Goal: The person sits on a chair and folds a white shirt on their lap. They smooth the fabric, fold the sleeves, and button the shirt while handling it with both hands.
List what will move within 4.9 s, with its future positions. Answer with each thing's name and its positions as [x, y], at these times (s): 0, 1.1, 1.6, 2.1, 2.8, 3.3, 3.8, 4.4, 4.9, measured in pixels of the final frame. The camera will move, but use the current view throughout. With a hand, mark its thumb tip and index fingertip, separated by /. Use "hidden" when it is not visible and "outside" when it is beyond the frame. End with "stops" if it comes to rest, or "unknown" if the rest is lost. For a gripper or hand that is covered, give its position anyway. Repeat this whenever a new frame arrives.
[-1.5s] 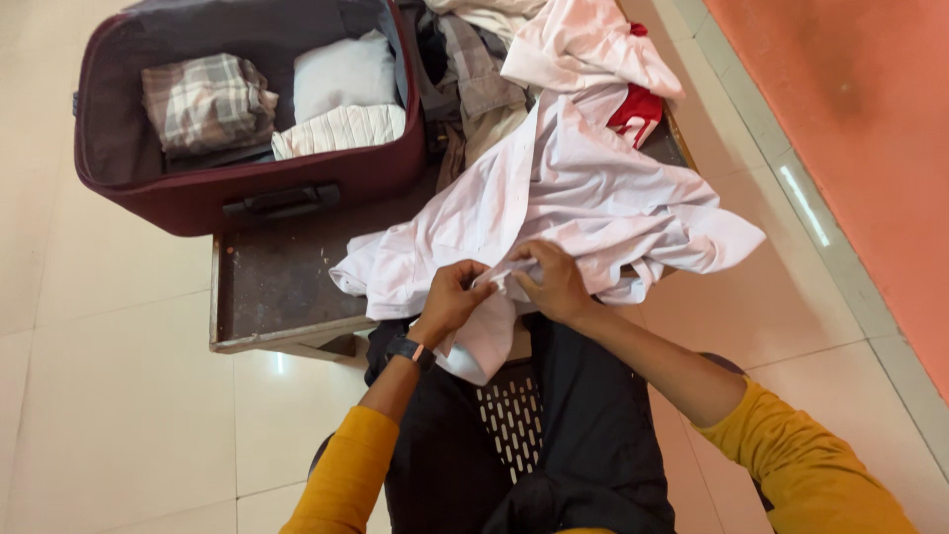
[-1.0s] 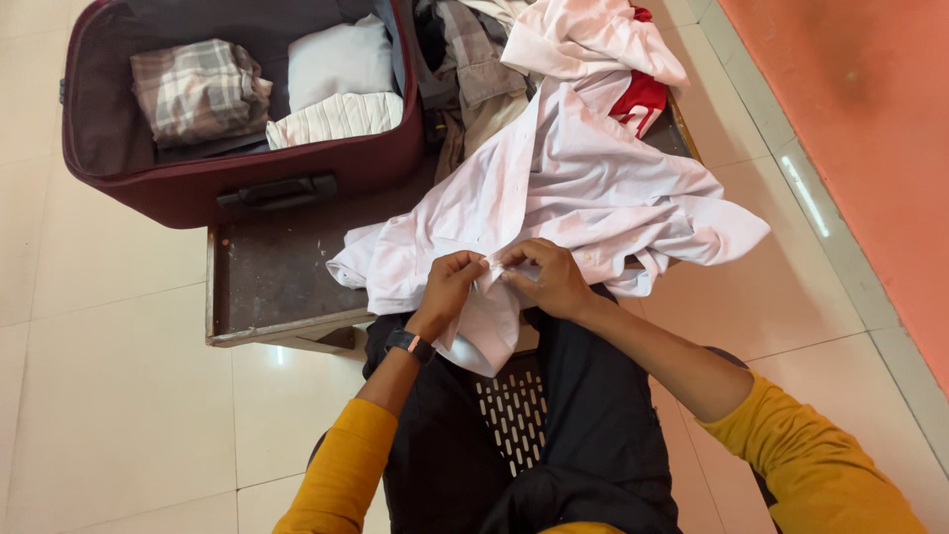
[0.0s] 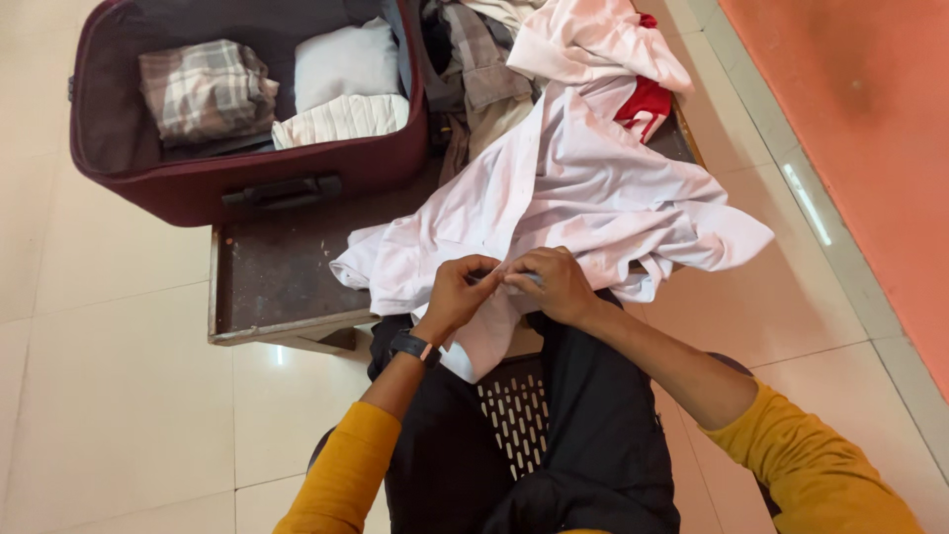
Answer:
left hand: [499, 272]/[502, 267] [505, 274]/[505, 261] [507, 267]/[507, 253] [496, 260]/[500, 248] [473, 282]/[455, 284] [484, 284]/[481, 275] [484, 268]/[485, 254] [497, 255]/[500, 261] [506, 261]/[508, 257]
right hand: [508, 278]/[513, 272] [514, 272]/[519, 245] [519, 267]/[524, 255] [519, 265]/[520, 249] [517, 275]/[518, 263] [521, 285]/[517, 264] [526, 262]/[520, 258] [515, 269]/[520, 254] [516, 262]/[519, 254]

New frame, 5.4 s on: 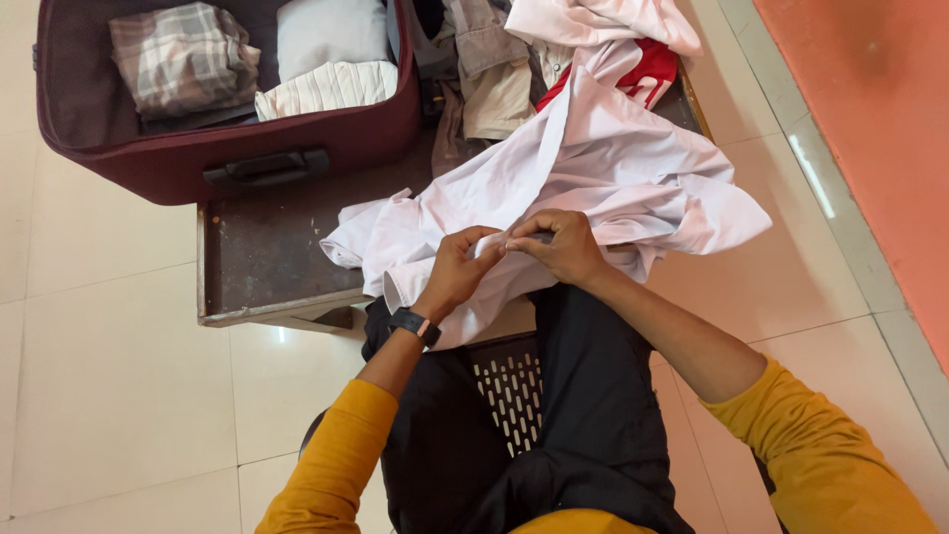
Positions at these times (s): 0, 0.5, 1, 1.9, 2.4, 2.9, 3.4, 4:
left hand: [504, 248]/[507, 238] [499, 248]/[503, 234] [498, 251]/[500, 237] [502, 241]/[504, 231] [489, 240]/[494, 229] [488, 258]/[463, 237] [463, 256]/[468, 237] [507, 258]/[503, 224]
right hand: [514, 242]/[518, 236] [509, 246]/[511, 216] [514, 239]/[514, 230] [514, 241]/[514, 230] [511, 244]/[509, 216] [513, 255]/[514, 254] [524, 266]/[510, 248] [524, 233]/[523, 226]

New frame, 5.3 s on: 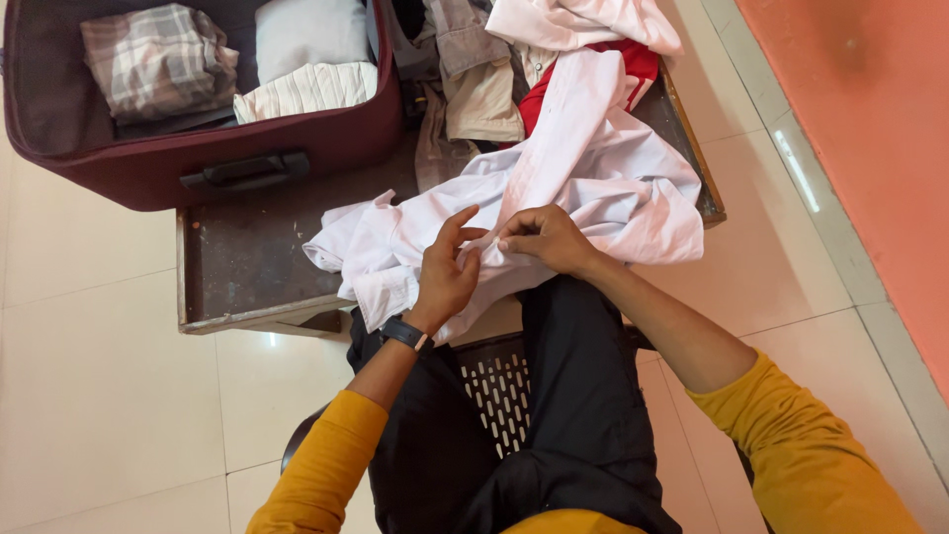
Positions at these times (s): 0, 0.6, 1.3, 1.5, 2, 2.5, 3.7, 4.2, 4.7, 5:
white button-up shirt: [513, 199] [514, 199] [514, 201] [513, 203] [512, 203] [512, 199] [500, 213] stops
left hand: [476, 251]/[473, 206] [485, 247]/[483, 228] [481, 241]/[487, 240] [477, 239]/[485, 238] [487, 247]/[495, 242] [485, 239]/[490, 232] [463, 248]/[440, 259] [462, 259]/[459, 245] [463, 251]/[465, 250] [461, 247]/[475, 238]
right hand: [504, 245]/[504, 242] [503, 245]/[504, 239] [497, 249]/[501, 242] [497, 249]/[501, 241] [497, 250]/[504, 246] [505, 241]/[501, 231] [519, 248]/[522, 236] [525, 264]/[523, 254] [517, 250]/[515, 244] [516, 239]/[515, 235]

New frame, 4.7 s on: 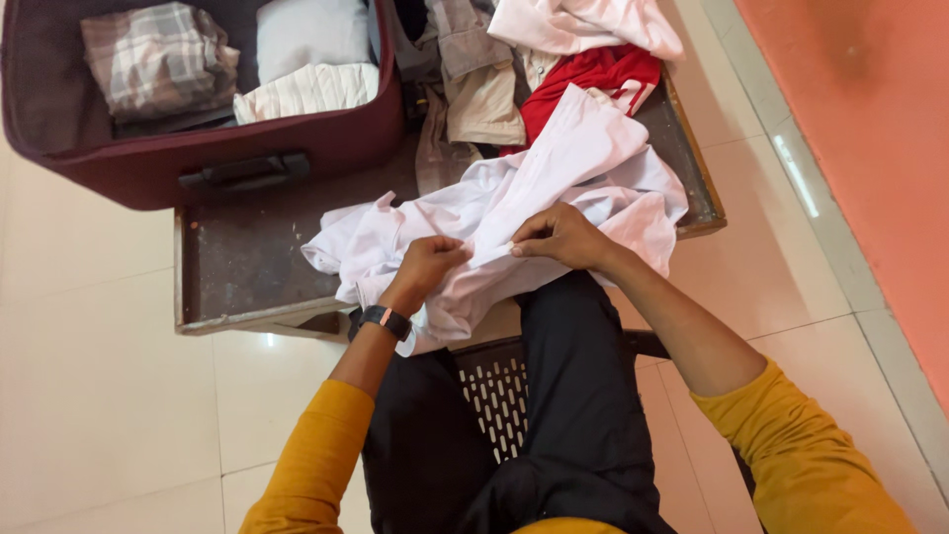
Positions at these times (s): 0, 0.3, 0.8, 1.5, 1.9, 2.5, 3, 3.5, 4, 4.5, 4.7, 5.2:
left hand: [465, 252]/[467, 251] [463, 248]/[477, 239] [487, 245]/[494, 241] [490, 249]/[496, 240] [493, 251]/[497, 241] [491, 238]/[500, 241] [473, 246]/[477, 237] [440, 224]/[418, 217] [471, 252]/[463, 243] [457, 232]/[455, 226] stops
right hand: [519, 252]/[517, 245] [517, 241]/[517, 237] [510, 246]/[509, 241] [504, 251]/[510, 248] [504, 248]/[507, 234] [506, 251]/[506, 244] [514, 243]/[513, 216] [518, 253]/[518, 242] [520, 270]/[513, 252] [528, 240]/[521, 230] [516, 240]/[513, 234] [502, 284]/[495, 273]

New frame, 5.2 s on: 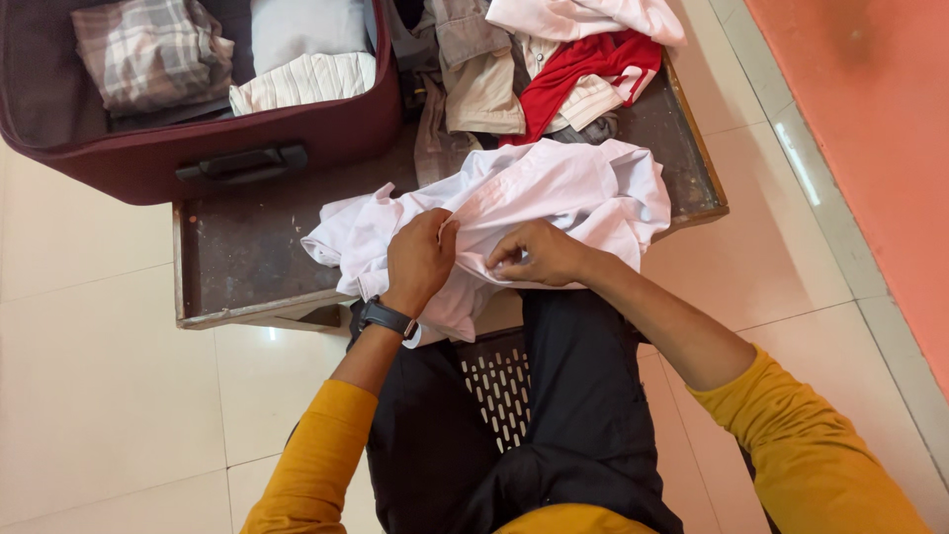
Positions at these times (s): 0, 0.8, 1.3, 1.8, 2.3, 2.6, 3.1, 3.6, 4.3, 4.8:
left hand: [454, 222]/[451, 220] [445, 216]/[443, 212] [444, 213]/[444, 211] [470, 221]/[472, 220] [486, 235]/[487, 229] [490, 238]/[490, 230] [487, 239]/[489, 227] [492, 238]/[492, 229] [490, 244]/[489, 231] [490, 239]/[497, 231]
right hand: [500, 279]/[493, 268] [503, 250]/[504, 241] [502, 246]/[502, 232] [504, 225]/[501, 220] [498, 233]/[498, 230] [499, 234]/[497, 228] [498, 236]/[501, 231] [500, 230]/[498, 228] [498, 238]/[495, 215] [506, 236]/[506, 226]

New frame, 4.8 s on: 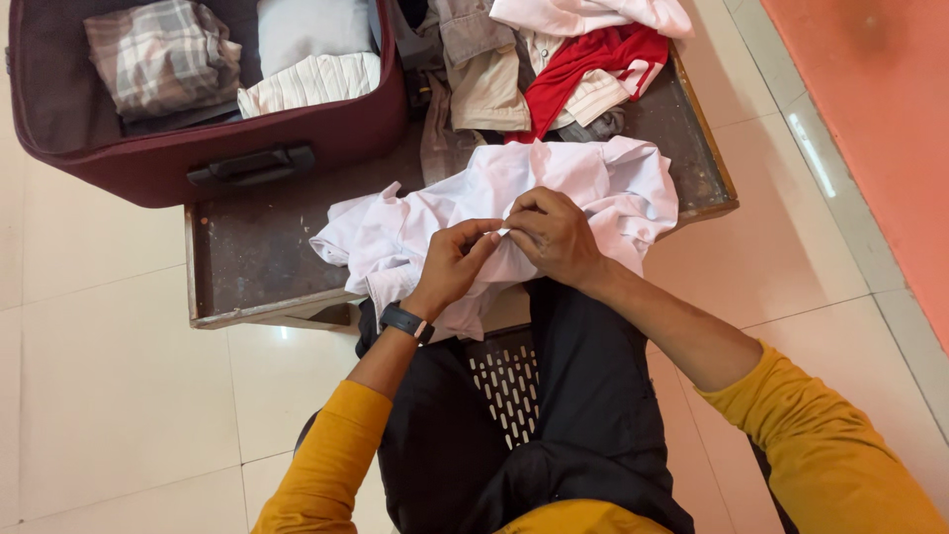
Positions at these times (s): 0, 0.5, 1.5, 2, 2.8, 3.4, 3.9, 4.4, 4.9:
left hand: [494, 236]/[501, 227] [488, 233]/[500, 232] [486, 235]/[492, 235] [474, 228]/[465, 249] [468, 249]/[452, 242] [454, 248]/[463, 233] [475, 234]/[469, 235] [483, 239]/[477, 234] [491, 238]/[486, 234]
right hand: [510, 233]/[509, 222] [505, 278]/[507, 265] unknown

